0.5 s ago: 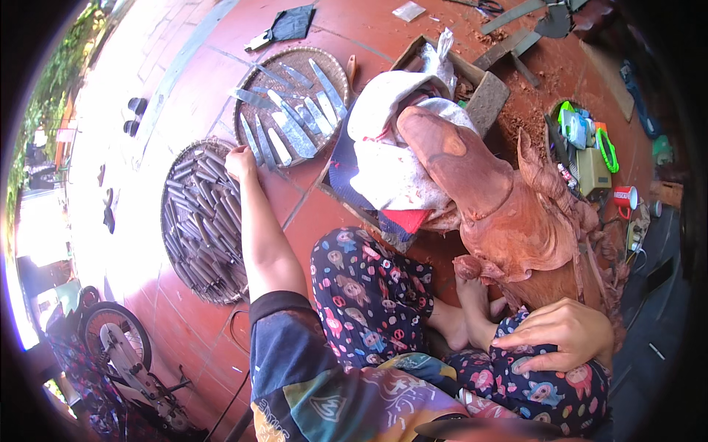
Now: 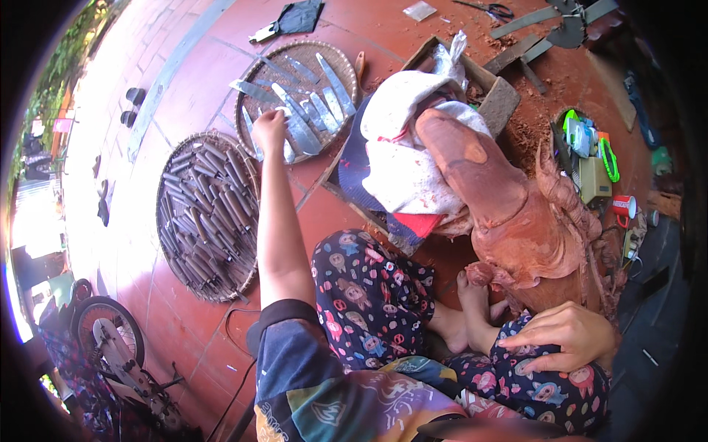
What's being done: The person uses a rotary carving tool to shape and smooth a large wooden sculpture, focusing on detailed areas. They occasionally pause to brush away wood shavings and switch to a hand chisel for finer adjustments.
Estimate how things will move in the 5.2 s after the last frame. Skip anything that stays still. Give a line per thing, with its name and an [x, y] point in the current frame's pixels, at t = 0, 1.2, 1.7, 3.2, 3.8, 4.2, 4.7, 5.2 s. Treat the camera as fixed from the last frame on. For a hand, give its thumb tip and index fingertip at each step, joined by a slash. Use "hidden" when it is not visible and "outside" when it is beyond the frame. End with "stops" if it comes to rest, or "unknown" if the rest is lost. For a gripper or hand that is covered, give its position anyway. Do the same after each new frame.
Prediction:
long flat dark steel scraper blade: hidden [487, 283] [488, 272] [513, 257] [510, 251] [506, 264] [623, 304] [657, 222]
left hand: [282, 112]/[280, 115] [496, 249]/[498, 218] [511, 254]/[512, 221] [538, 265]/[540, 223] [540, 268]/[539, 221] [540, 271]/[537, 221] [525, 328]/[530, 308] [586, 361]/[607, 319]
right hand: [523, 373]/[503, 344] [432, 383]/[447, 359] [464, 348]/[473, 301] [473, 345]/[486, 291] [460, 333]/[476, 285] [448, 342]/[473, 293] [579, 360]/[566, 337] [604, 228]/[618, 221]

